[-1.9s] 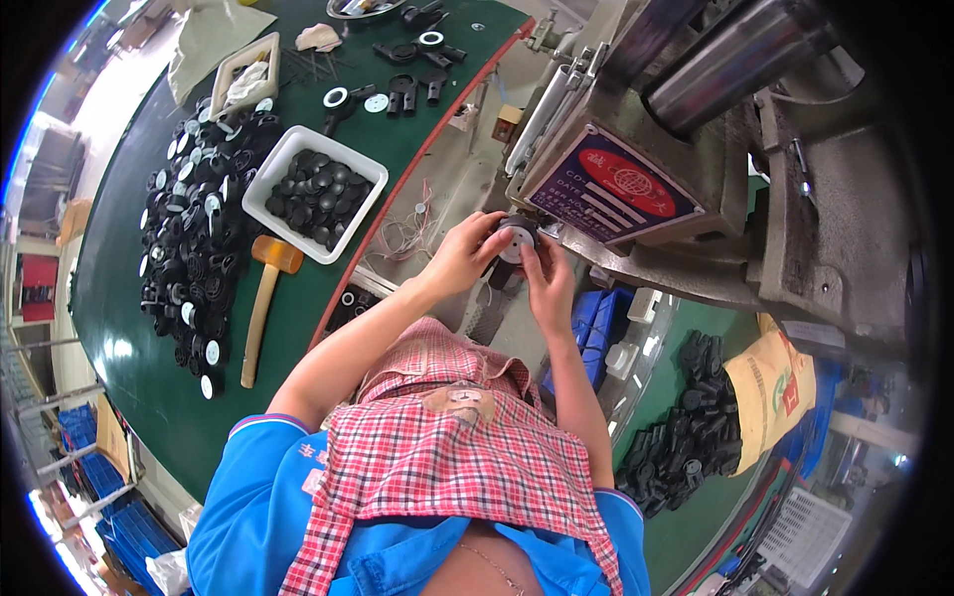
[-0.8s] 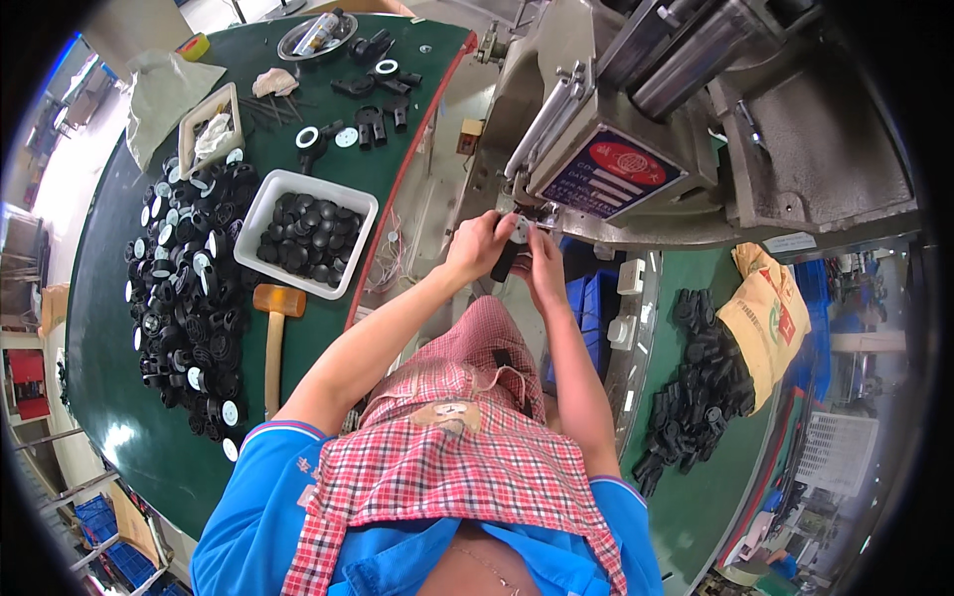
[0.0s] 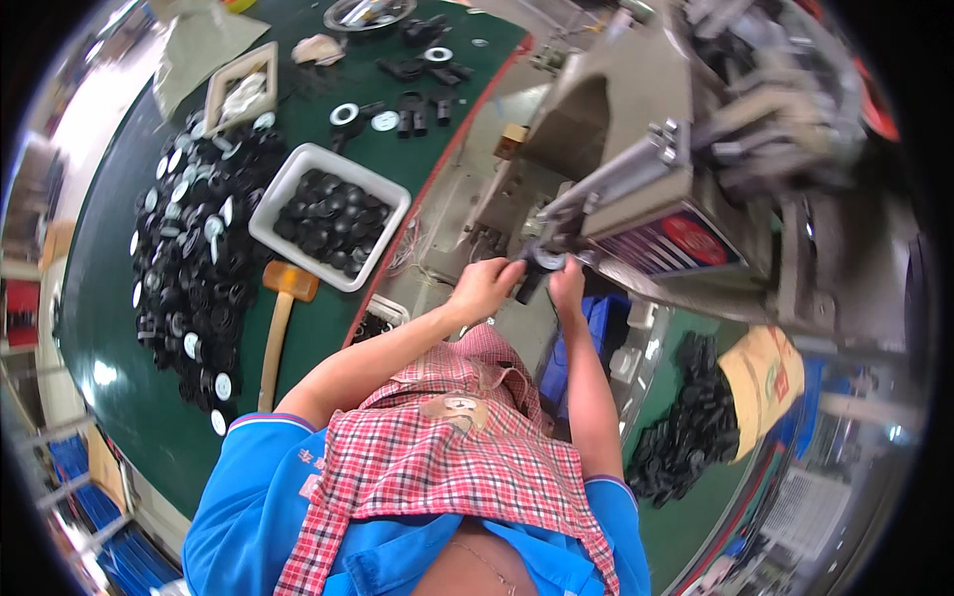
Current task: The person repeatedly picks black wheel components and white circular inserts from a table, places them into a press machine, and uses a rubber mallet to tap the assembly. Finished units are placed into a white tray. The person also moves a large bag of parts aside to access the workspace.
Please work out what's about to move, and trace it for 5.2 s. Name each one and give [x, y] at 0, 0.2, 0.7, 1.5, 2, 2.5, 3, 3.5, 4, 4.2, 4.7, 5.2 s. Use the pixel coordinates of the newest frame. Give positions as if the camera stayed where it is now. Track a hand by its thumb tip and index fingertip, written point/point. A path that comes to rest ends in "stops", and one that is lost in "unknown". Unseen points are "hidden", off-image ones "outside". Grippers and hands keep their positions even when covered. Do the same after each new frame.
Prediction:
rubber mallet with orange head and wooden handle: [280, 320] [280, 320] [280, 320] [280, 320] [280, 320] [280, 320] [280, 320] [280, 320] [273, 332] [272, 327] [277, 379] [263, 347]
black plastic joint housing: [537, 273] [464, 301] [314, 354] [314, 354] [314, 354] [314, 354] [314, 354] [314, 354] [314, 354] [314, 354] [307, 343] [305, 349]
black insert with white disc face: [549, 256] [478, 282] [304, 336] stops
round black cap: hidden hidden hidden [343, 239] [315, 258] [289, 329] [306, 336] stops
left hand: [516, 264]/[504, 282] [442, 295]/[444, 297] [308, 304]/[296, 304] [354, 238]/[343, 226] [322, 267]/[315, 254] [293, 325]/[293, 326] [304, 336]/[308, 341] [309, 330]/[318, 347] [279, 338]/[264, 330] [286, 336]/[269, 326] [297, 382]/[292, 395] [283, 351]/[272, 364]
right hand: [552, 253]/[554, 250] [556, 251]/[559, 245] [560, 245]/[565, 238] [548, 243]/[556, 237] [559, 241]/[566, 237] [563, 242]/[568, 238] [561, 242]/[556, 240] [539, 262]/[541, 254] [474, 328]/[473, 305] [359, 346]/[336, 309] [310, 350]/[299, 313] [319, 350]/[311, 312]

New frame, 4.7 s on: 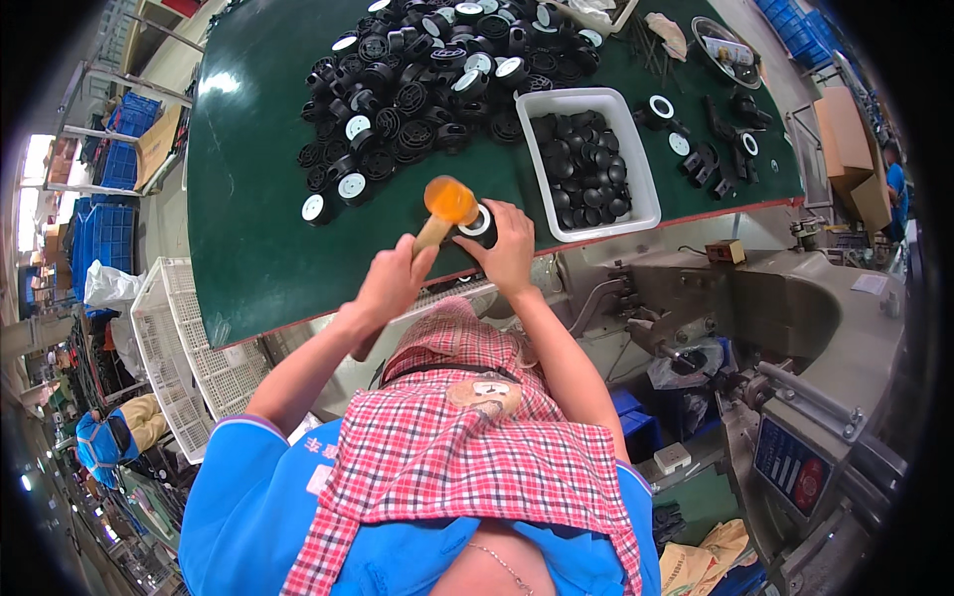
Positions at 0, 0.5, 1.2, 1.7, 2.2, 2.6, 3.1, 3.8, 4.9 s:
rubber mallet with orange head and wooden handle: [428, 237] [436, 200] [473, 172] [453, 195] stops
black plastic joint housing: hidden hidden hidden [567, 520] [580, 429] [547, 363] [567, 349] [612, 394] [672, 363]
black insert with white disc face: hidden hidden hidden hidden hidden hidden [530, 200] [609, 359] [687, 354]
left hand: [433, 253]/[414, 258] [444, 218]/[420, 216] [455, 175]/[450, 153] [544, 340]/[564, 325] [567, 415]/[569, 404] [522, 338]/[529, 333] [519, 215]/[525, 187] [610, 379]/[627, 334] [693, 352]/[694, 335]
right hand: [461, 238]/[485, 203] [467, 246]/[494, 213] [550, 360]/[563, 354] [559, 516]/[572, 528] [569, 445]/[617, 415] [576, 381]/[578, 331] [603, 362]/[584, 309] [624, 392]/[644, 349] [697, 375]/[695, 362]

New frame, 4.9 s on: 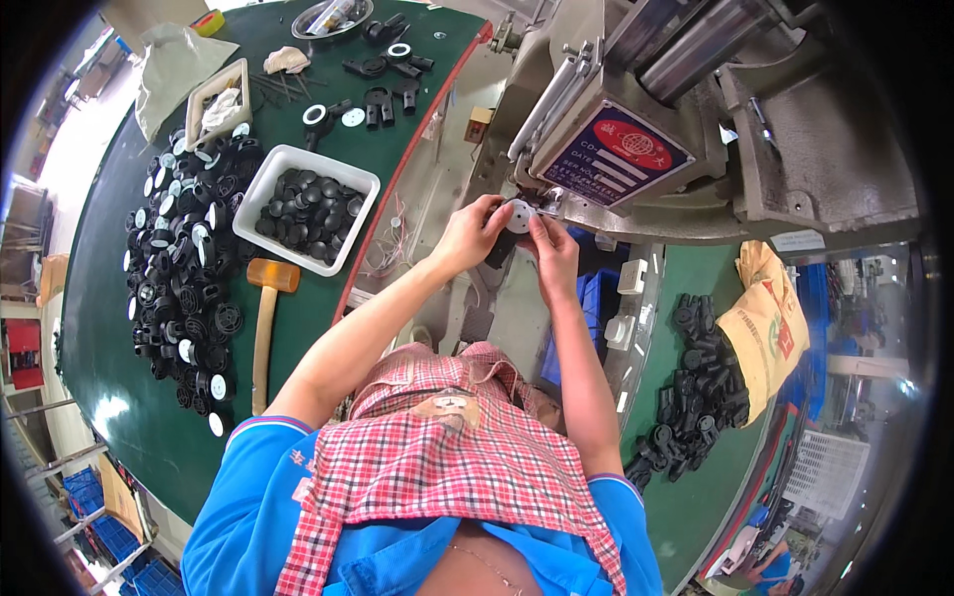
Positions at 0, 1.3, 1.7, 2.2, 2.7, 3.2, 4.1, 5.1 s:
black plastic joint housing: [507, 235] [511, 235] [493, 238] [297, 335] [287, 338] stops
black insert with white disc face: [517, 216] [524, 219] [508, 222] [297, 314] [287, 316] [287, 316] [287, 316] [293, 322]
round black cap: hidden hidden hidden hidden hidden [330, 219] [296, 320] [299, 322]
left hand: [509, 210]/[501, 200] [493, 234]/[485, 245] [468, 241]/[466, 243] [285, 344]/[282, 341] [319, 239]/[308, 233] [337, 216]/[332, 215] [294, 320]/[301, 333] [268, 333]/[256, 322]
right hand: [534, 218]/[527, 212] [552, 227]/[535, 232] [538, 224]/[538, 224] [527, 223]/[532, 214] [535, 220]/[540, 213] [544, 224]/[546, 213] [519, 251]/[520, 233] [308, 339]/[299, 303]

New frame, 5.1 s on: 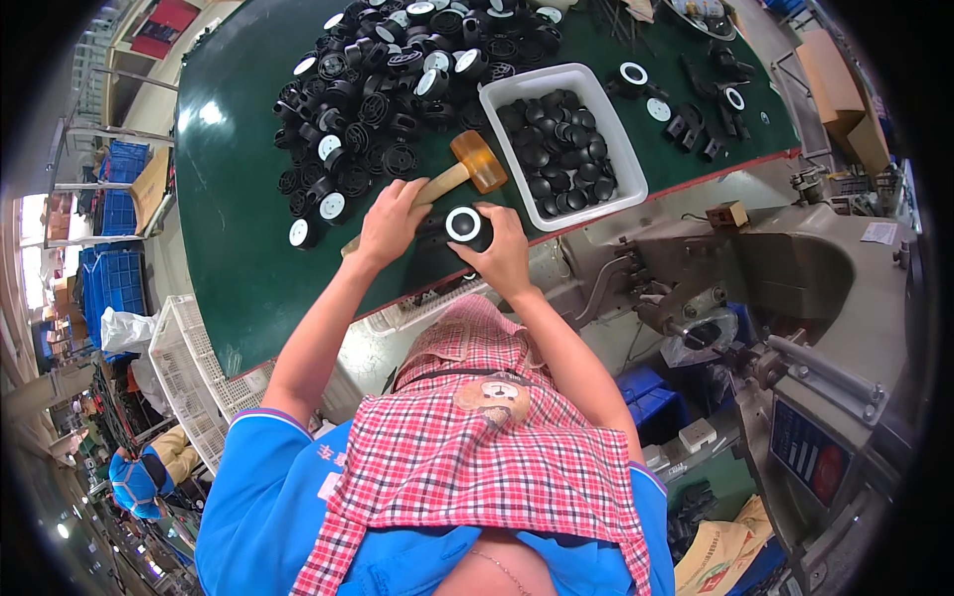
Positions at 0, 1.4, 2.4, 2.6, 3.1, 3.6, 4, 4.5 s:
black plastic joint housing: [452, 234] [495, 306] hidden hidden hidden hidden hidden hidden
black insert with white disc face: [464, 225] [513, 296] hidden hidden hidden hidden hidden hidden
round black cap: [464, 223] [514, 294] hidden hidden hidden hidden hidden hidden
black plastic joint housing: hidden hidden [617, 522] [621, 482] [540, 367] [553, 319] [612, 355] [663, 364]
black insert with white disc face: hidden hidden hidden hidden hidden [502, 246] [586, 328] [669, 342]
left hand: [426, 204]/[424, 185] [436, 203]/[430, 187] [557, 341]/[573, 324] [579, 402]/[592, 384] [486, 298]/[494, 285] [492, 233]/[500, 223] [584, 306]/[591, 296] [665, 323]/[667, 303]
right hand: [456, 243]/[479, 210] [494, 311]/[510, 291] [606, 522]/[622, 528] [607, 491]/[633, 479] [575, 364]/[562, 308] [584, 324]/[581, 273] [590, 356]/[625, 306] [665, 352]/[681, 331]

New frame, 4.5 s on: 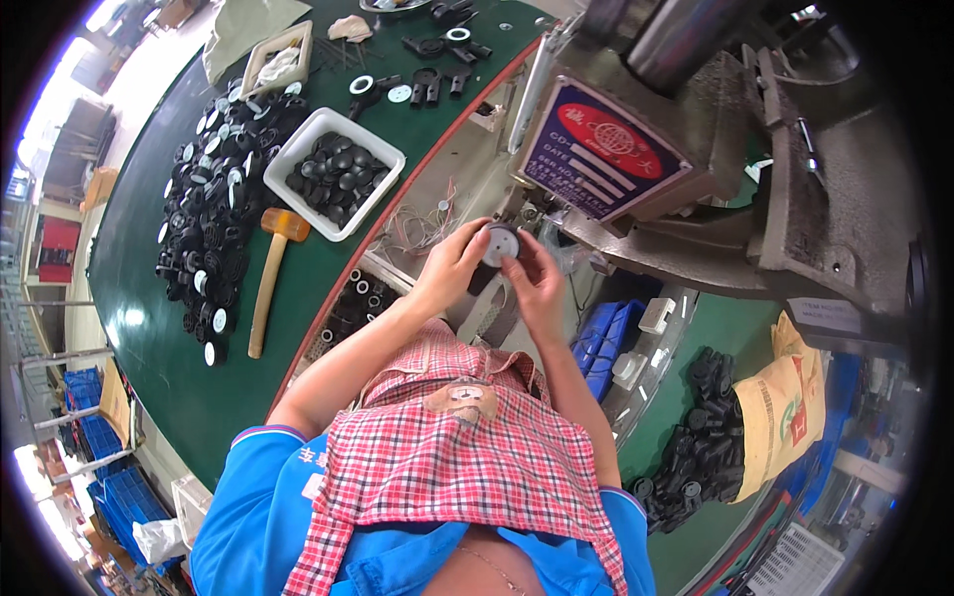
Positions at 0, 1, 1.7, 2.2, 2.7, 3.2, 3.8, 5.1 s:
black plastic joint housing: [490, 264] [521, 238] [353, 278] [324, 284] [296, 289] stops
black insert with white disc face: [499, 246] [537, 222] [361, 255] [329, 261] [297, 268] stops
round black cap: hidden hidden hidden hidden [345, 187] [298, 271] [308, 273] [309, 271]
left hand: [486, 235]/[487, 221] [505, 231]/[492, 244] [344, 276]/[352, 267] [333, 212]/[326, 199] [352, 187]/[348, 183] [307, 270]/[309, 273] [302, 273]/[310, 279] [310, 269]/[304, 294]
right hand: [506, 257]/[517, 232] [555, 233]/[543, 228] [562, 233]/[566, 233] [568, 232]/[575, 219] [570, 229]/[582, 212] [558, 227]/[553, 226] [550, 226]/[550, 223] [510, 263]/[508, 263]

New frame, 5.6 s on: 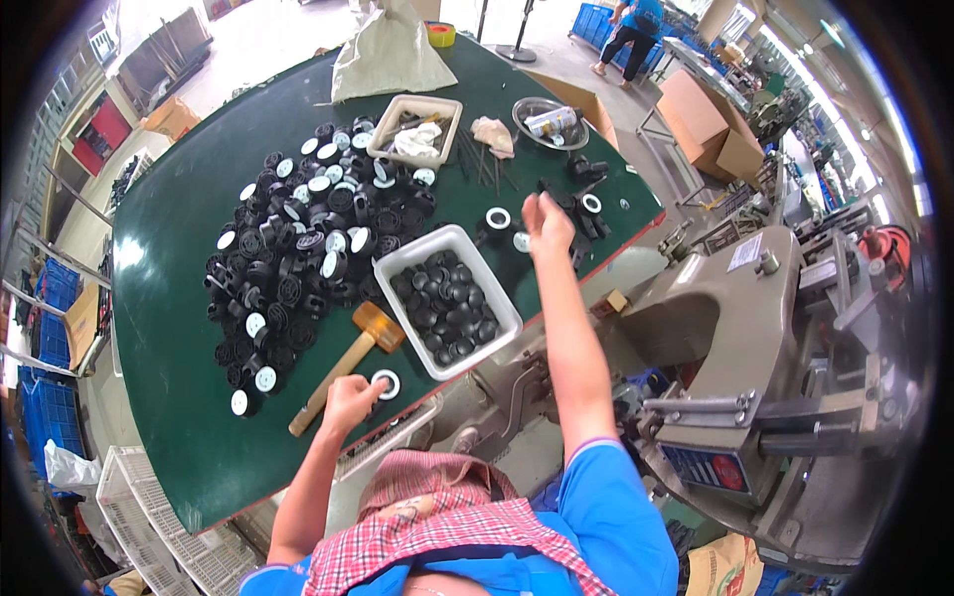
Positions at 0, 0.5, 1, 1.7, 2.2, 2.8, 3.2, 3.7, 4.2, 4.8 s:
right hand: [551, 193]/[544, 194] [499, 357]/[495, 369] [607, 412]/[615, 405] [612, 418]/[612, 413] [602, 409]/[610, 398] [599, 414]/[616, 401] [606, 410]/[618, 400] [603, 416]/[599, 408] [587, 422]/[592, 412] [413, 416]/[414, 375]

